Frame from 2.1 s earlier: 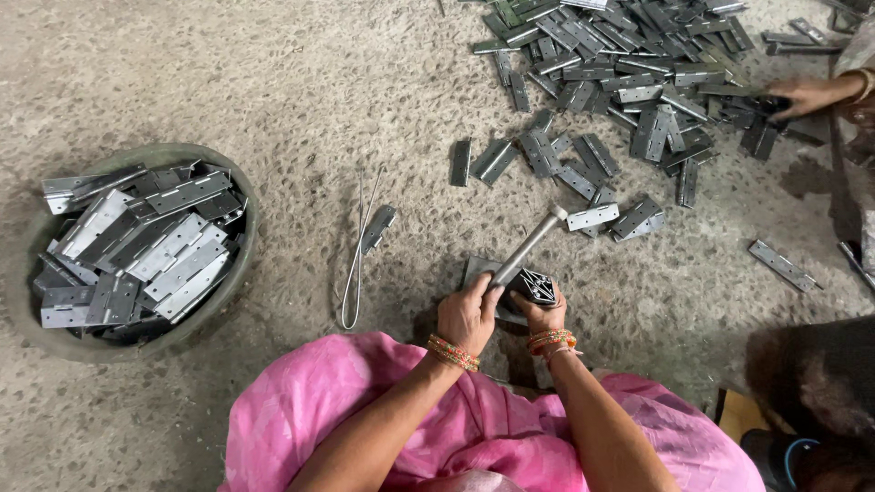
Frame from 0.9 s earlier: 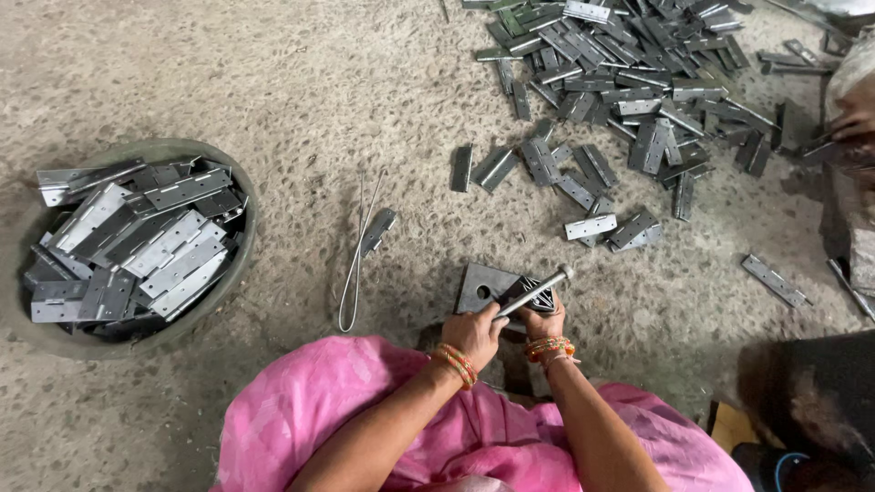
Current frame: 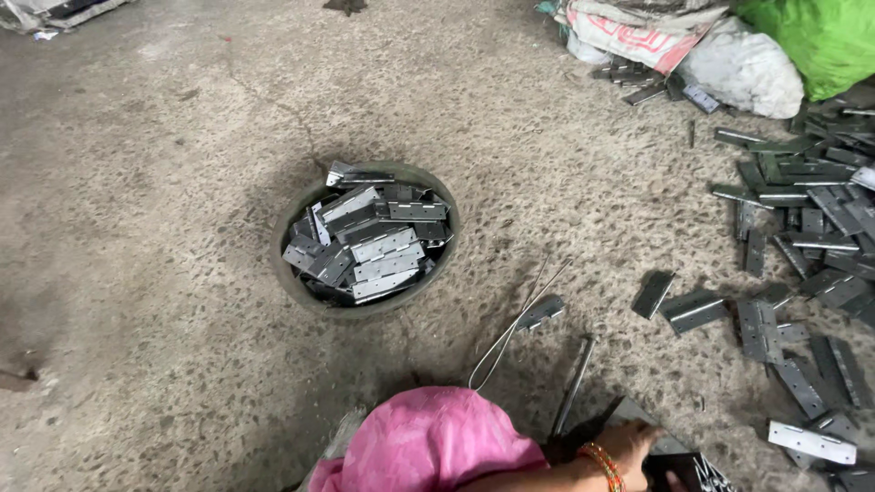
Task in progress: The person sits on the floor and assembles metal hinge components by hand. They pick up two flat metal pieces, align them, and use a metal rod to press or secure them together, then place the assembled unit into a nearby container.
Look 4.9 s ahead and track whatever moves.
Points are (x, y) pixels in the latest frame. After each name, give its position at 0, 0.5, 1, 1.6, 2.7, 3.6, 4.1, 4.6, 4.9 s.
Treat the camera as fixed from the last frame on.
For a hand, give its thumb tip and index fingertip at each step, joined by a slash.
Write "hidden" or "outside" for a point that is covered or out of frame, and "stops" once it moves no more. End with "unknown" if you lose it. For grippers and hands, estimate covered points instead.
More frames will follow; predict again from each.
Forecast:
bundle of metal hinges: (694, 476) (700, 464) outside outside hidden hidden hidden hidden hidden
steel hinge: (812, 443) (812, 443) (812, 443) (812, 443) (812, 443) (821, 415) (710, 418) (702, 373) (654, 430)
left hand: (655, 478)/(672, 426) (687, 477)/(671, 468) (709, 474)/(696, 470) (633, 472)/(615, 466) outside/(630, 479) (783, 429)/(805, 419) (698, 420)/(688, 412) (693, 403)/(684, 382) (638, 442)/(634, 420)
right hand: (674, 455)/(689, 449) (686, 439)/(690, 437) (740, 487)/(712, 471) outside outside outside/(771, 489) (718, 482)/(717, 484) (696, 488)/(696, 490) (691, 488)/(692, 490)

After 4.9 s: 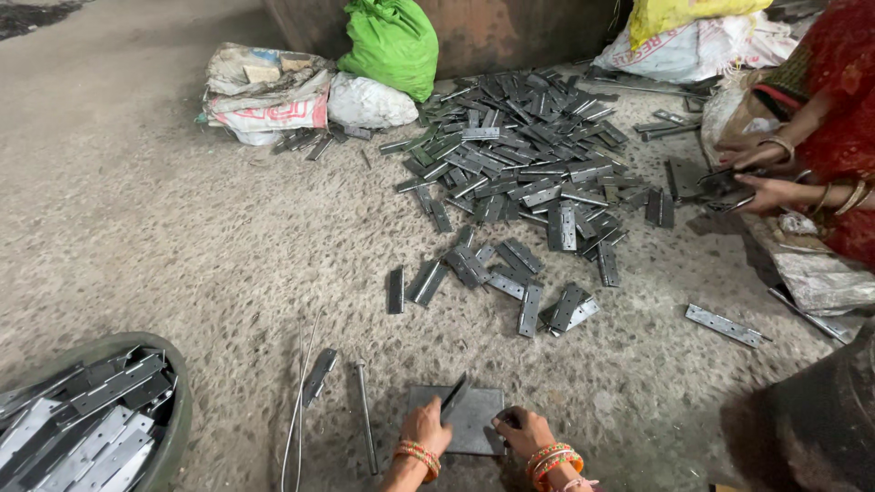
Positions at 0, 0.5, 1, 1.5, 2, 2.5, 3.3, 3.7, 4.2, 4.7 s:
steel hinge: (453, 399) (452, 392) (458, 399) (504, 416) (492, 413) (485, 418) (480, 413) stops
steel hinge: (529, 310) (529, 310) (529, 310) (529, 310) (529, 310) (529, 310) (529, 310) (530, 306) (459, 328) (422, 315)
left hand: (447, 420)/(436, 404) (448, 414)/(438, 401) (454, 431)/(445, 417) (510, 440)/(483, 429) (484, 422)/(483, 410) (477, 429)/(485, 420) (533, 333)/(522, 314) (528, 332)/(516, 301) (463, 331)/(454, 328) (422, 339)/(413, 326)

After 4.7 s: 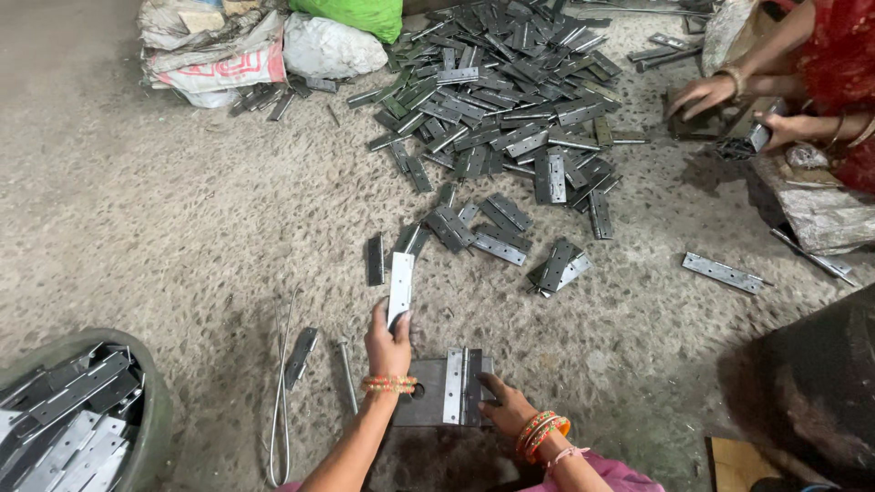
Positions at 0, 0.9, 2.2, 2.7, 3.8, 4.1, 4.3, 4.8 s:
steel hinge: (401, 290) (511, 364) (497, 368) (416, 367) (452, 351) (492, 358) (518, 362) (514, 380)
left hand: (402, 316)/(391, 302) (507, 385)/(499, 374) (488, 372)/(489, 379) (415, 368)/(412, 379) (442, 365)/(440, 380) (495, 384)/(488, 400) (502, 402)/(495, 404) (498, 414)/(490, 413)
right hand: (482, 406)/(480, 376) (517, 347)/(518, 345) (500, 362)/(506, 360) (499, 371)/(501, 368) (488, 356)/(492, 348) unknown

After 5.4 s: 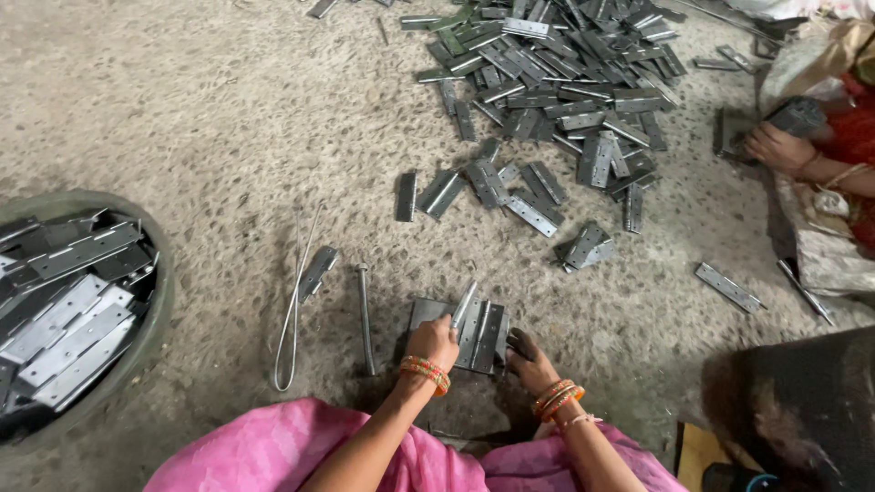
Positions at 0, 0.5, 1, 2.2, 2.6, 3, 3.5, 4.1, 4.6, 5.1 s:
steel hinge: (463, 306) (483, 334) (464, 324) (464, 324) (464, 324) (464, 324) (464, 324) hidden hidden hidden
steel hinge: (584, 245) (584, 245) (583, 245) (476, 320) (418, 258) (466, 327) (488, 339) (473, 330) stops
steel hinge: (599, 253) (599, 253) (599, 253) (599, 253) (599, 253) (599, 253) (599, 253) (599, 253) (582, 254) (596, 271)
left hand: (458, 332)/(449, 328) (469, 364)/(452, 355) (463, 378)/(452, 363) (448, 345)/(452, 328) (417, 293)/(407, 273) (450, 353)/(444, 340) (477, 344)/(466, 337) (470, 390)/(467, 352) (474, 371)/(472, 358) (468, 359)/(461, 345)
right hand: (505, 347)/(507, 324) (506, 350)/(511, 326) (569, 258)/(584, 250) (525, 316)/(504, 316) (534, 338)/(518, 336) (489, 355)/(480, 356) (502, 341)/(491, 344) (559, 277)/(568, 262) (565, 253)/(603, 217) (604, 258)/(619, 257)

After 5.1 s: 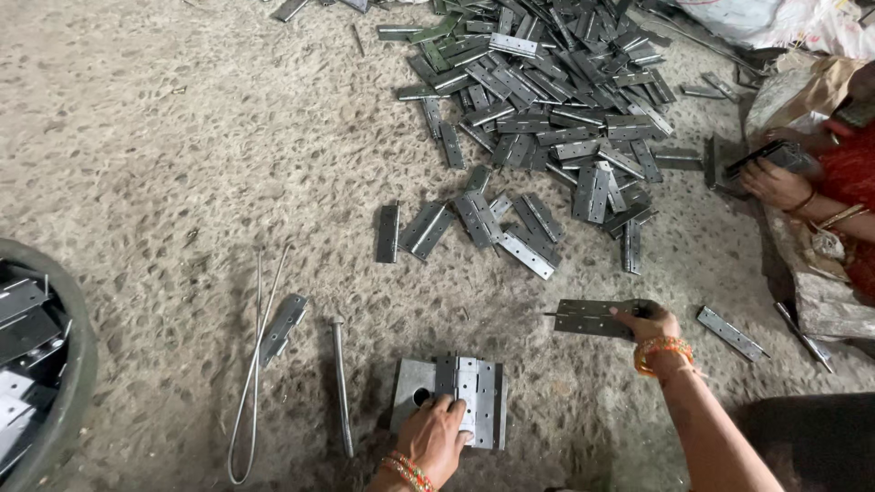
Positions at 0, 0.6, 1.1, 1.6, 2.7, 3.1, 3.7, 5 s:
steel hinge: (596, 317) (492, 385) (470, 386) (466, 396) (456, 396) (456, 396) hidden hidden
steel hinge: (425, 230) (425, 230) (425, 230) (425, 230) (437, 256) (449, 358) (448, 384) hidden
left hand: (467, 437)/(456, 417) (476, 405)/(462, 390) (463, 424)/(457, 402) (425, 362)/(420, 351) (424, 268)/(419, 262) (432, 362)/(434, 356) (451, 403)/(426, 372) (511, 426)/(487, 392)
right hand: (608, 306)/(622, 304) (511, 400)/(523, 389) (480, 431)/(489, 420) (498, 412)/(504, 395) (506, 390)/(513, 375) (483, 383)/(484, 374) (460, 391)/(472, 369) (502, 400)/(513, 418)

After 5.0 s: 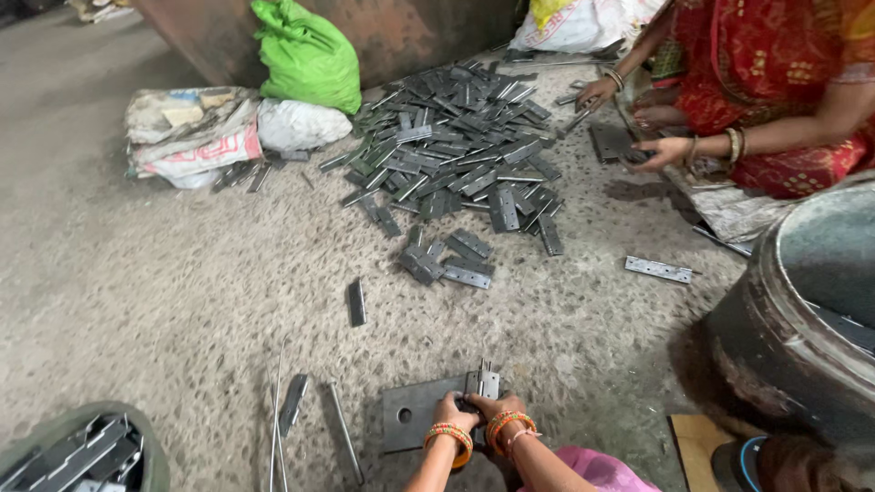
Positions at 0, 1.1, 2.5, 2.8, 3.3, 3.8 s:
long steel bolt rod: (346, 432) (346, 432) (326, 424) (295, 366) (420, 430) (392, 398)
stack of nested metal hinges: (479, 390) (440, 408) stops
left hand: (484, 414)/(462, 395) (441, 423)/(427, 399) (340, 426)/(353, 438) (320, 410)/(331, 407) (407, 464)/(402, 440) (380, 452)/(374, 428)
right hand: (468, 394)/(492, 409) (417, 432)/(429, 376) (424, 425)/(430, 401) stops

